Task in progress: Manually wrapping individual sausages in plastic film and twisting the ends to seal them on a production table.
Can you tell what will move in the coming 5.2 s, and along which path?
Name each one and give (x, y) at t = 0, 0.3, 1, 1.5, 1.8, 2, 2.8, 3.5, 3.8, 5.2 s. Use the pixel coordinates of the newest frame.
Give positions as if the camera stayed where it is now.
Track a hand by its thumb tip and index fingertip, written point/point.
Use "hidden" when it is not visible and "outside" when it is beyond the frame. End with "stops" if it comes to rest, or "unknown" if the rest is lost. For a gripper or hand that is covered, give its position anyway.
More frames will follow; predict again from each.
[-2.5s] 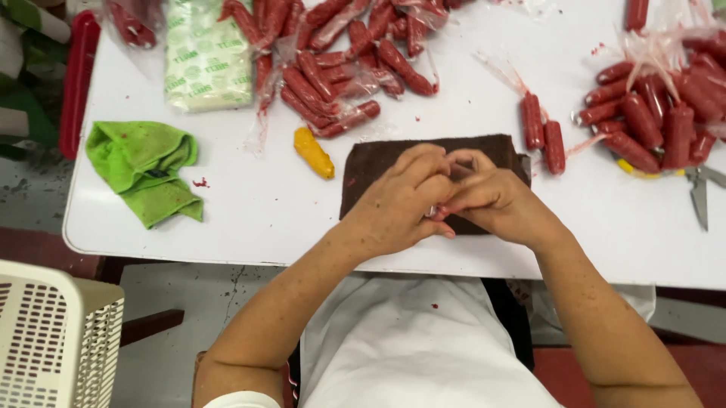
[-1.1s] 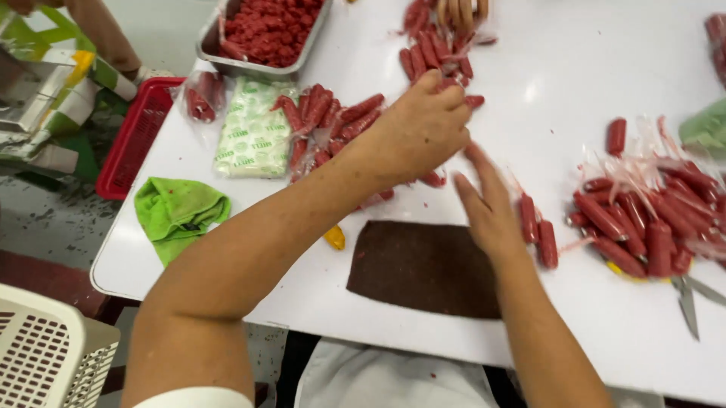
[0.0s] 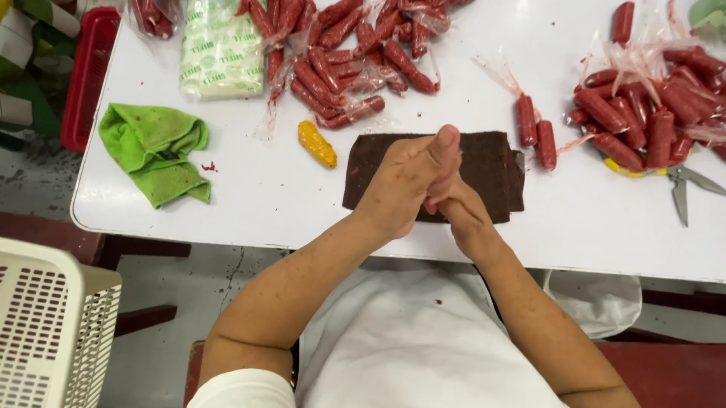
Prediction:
yellow wrapped hand tool: (318, 144) (318, 144) (318, 144) (318, 144) (318, 144) (318, 144) (421, 204) (410, 193) (413, 198) (328, 181)
red sausage in plastic film: (432, 204) (433, 222) (404, 297) (408, 183) (413, 216) (414, 200) (433, 189) (436, 185) (438, 182) (445, 197)
left hand: (447, 129)/(441, 186) (348, 157)/(381, 168) (400, 259)/(416, 263) (436, 211)/(440, 223) (427, 204)/(421, 225) (413, 189)/(409, 192) (416, 222)/(406, 211) (415, 200)/(402, 182) (419, 206)/(408, 187) (447, 191)/(454, 195)
right hand: (443, 197)/(433, 213) (427, 217)/(424, 213) (453, 275)/(446, 283) (430, 191)/(429, 189) (435, 215)/(430, 216) (428, 205)/(422, 209) (440, 182)/(444, 175) (443, 175)/(447, 169) (443, 177)/(445, 172) (426, 203)/(420, 192)

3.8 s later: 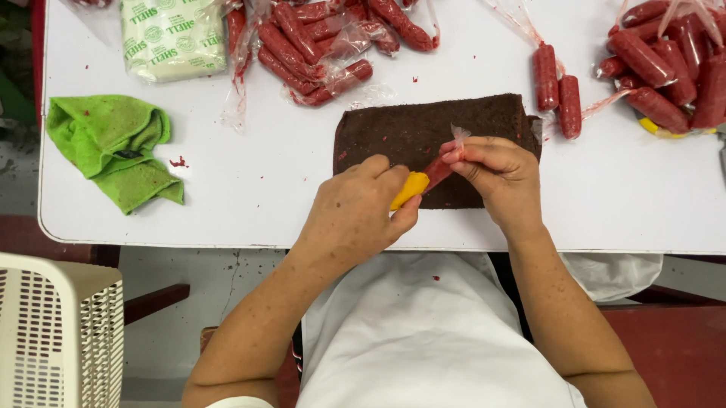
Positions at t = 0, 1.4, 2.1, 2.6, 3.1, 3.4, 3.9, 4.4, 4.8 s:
yellow wrapped hand tool: (410, 189) (313, 171) stops
red sausage in plastic film: (438, 170) (439, 194) (582, 4) stops
red sausage in plastic film: (288, 53) (288, 53) (302, 66) (400, 214) (427, 179) (428, 207) (439, 173) (434, 203) (429, 230)
left hand: (416, 201)/(402, 177) (447, 185)/(456, 188) (298, 69)/(310, 51) (413, 175)/(424, 159) (454, 91)/(479, 124) (512, 85)/(502, 144) (363, 310)/(438, 268) (398, 249)/(383, 215) (434, 214)/(435, 239)
right hand: (444, 162)/(446, 155) (423, 197)/(418, 181) (471, 189)/(462, 167) (470, 112)/(435, 136) (435, 156)/(423, 171) (437, 191)/(418, 198) (427, 192)/(417, 179) (404, 220)/(392, 215) (437, 205)/(424, 230)

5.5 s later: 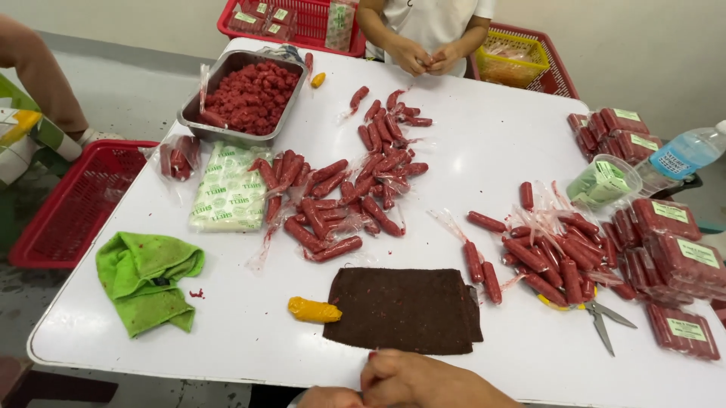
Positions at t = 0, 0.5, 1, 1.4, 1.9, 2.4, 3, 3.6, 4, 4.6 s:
yellow wrapped hand tool: (314, 309) (314, 309) (314, 309) (314, 309) (330, 305) (389, 312) (375, 321) (352, 312) (344, 314) (344, 314)
red sausage in plastic film: (385, 338) (367, 334) (406, 319) (406, 321) (390, 296) (391, 294) (395, 299) (389, 301) (392, 305) hidden
right hand: outside (397, 331)/(395, 327) (417, 328)/(416, 328) (410, 327)/(406, 324) (410, 288)/(394, 275) (406, 291)/(387, 284) (414, 293)/(397, 283) (413, 294)/(400, 287) (437, 283)/(433, 272) (437, 321)/(438, 337)

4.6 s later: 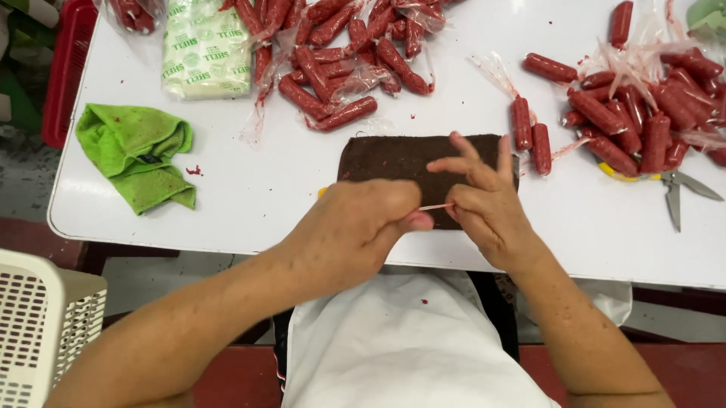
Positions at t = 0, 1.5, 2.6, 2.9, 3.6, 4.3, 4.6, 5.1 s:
red sausage in plastic film: hidden (461, 299) (385, 220) (387, 216) (400, 200) (415, 217) (425, 207) (435, 216)
left hand: (425, 215)/(407, 230) (404, 226)/(409, 237) (371, 294)/(370, 310) (386, 274)/(401, 287) (419, 242)/(430, 240) (425, 228)/(407, 214) (420, 202)/(412, 198) (439, 220)/(448, 220)
right hand: (459, 206)/(459, 223) (470, 268)/(468, 283) (391, 270)/(375, 263) (387, 267)/(378, 259) (425, 218)/(424, 217) (420, 215)/(415, 207) (409, 209)/(429, 193) (424, 217)/(417, 217)

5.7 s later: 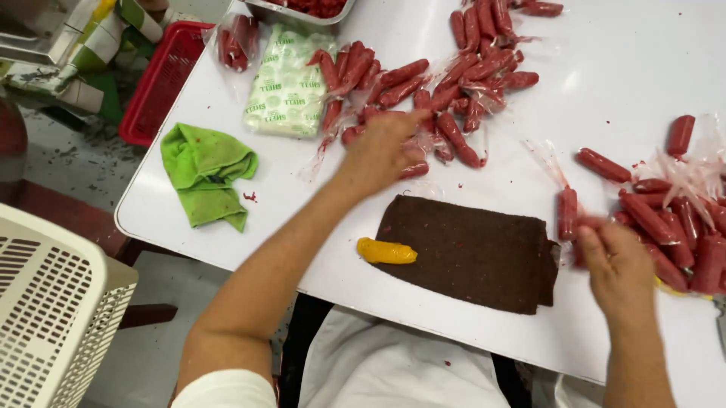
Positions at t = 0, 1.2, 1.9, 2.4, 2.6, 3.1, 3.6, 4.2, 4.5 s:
red sausage in plastic film: (356, 136) (468, 270) (458, 276) (439, 405) (421, 354) (444, 258) (462, 290) (460, 268) (457, 295)
left hand: (429, 164)/(434, 129) (561, 201)/(560, 225) (412, 292)/(428, 308) (439, 375)/(422, 368) (441, 342)/(447, 338) (451, 287)/(448, 309) (470, 318)/(467, 281) (467, 291)/(459, 256) (480, 292)/(487, 295)
right hand: (572, 231)/(570, 225) (484, 258)/(468, 257) (438, 310)/(433, 303) outside (461, 346)/(460, 346) (460, 290)/(456, 289) (464, 292)/(461, 293) (452, 277)/(474, 261) (466, 293)/(454, 263)

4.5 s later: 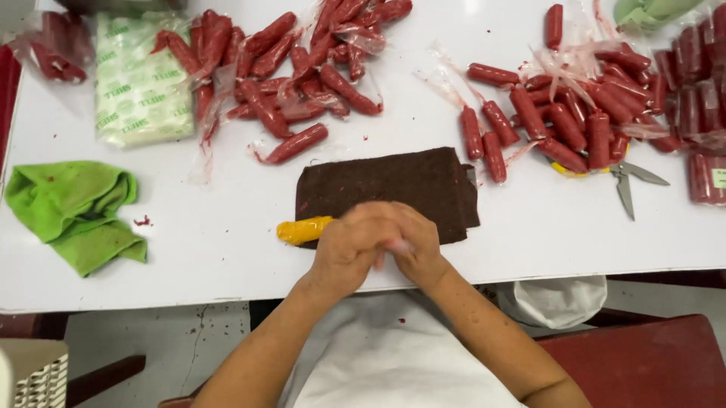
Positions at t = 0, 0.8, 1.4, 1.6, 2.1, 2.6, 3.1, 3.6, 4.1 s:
red sausage in plastic film: (381, 252) (510, 121) stops
red sausage in plastic film: (296, 144) (296, 144) (353, 220) hidden hidden hidden (373, 251) (379, 248) (376, 363)
left hand: (396, 242)/(405, 242) (253, 154)/(265, 149) (360, 213)/(354, 180) (402, 211)/(408, 190) (404, 212)/(408, 179) (435, 216)/(458, 220) (394, 209)/(405, 238) (295, 280)/(342, 249) (367, 318)/(376, 318)
right hand: (387, 247)/(373, 220) (418, 170)/(423, 123) (358, 233)/(353, 223) (395, 227)/(388, 223) (399, 218)/(400, 223) (398, 221)/(378, 183) (386, 232)/(375, 223) (369, 270)/(365, 260) (413, 346)/(406, 344)

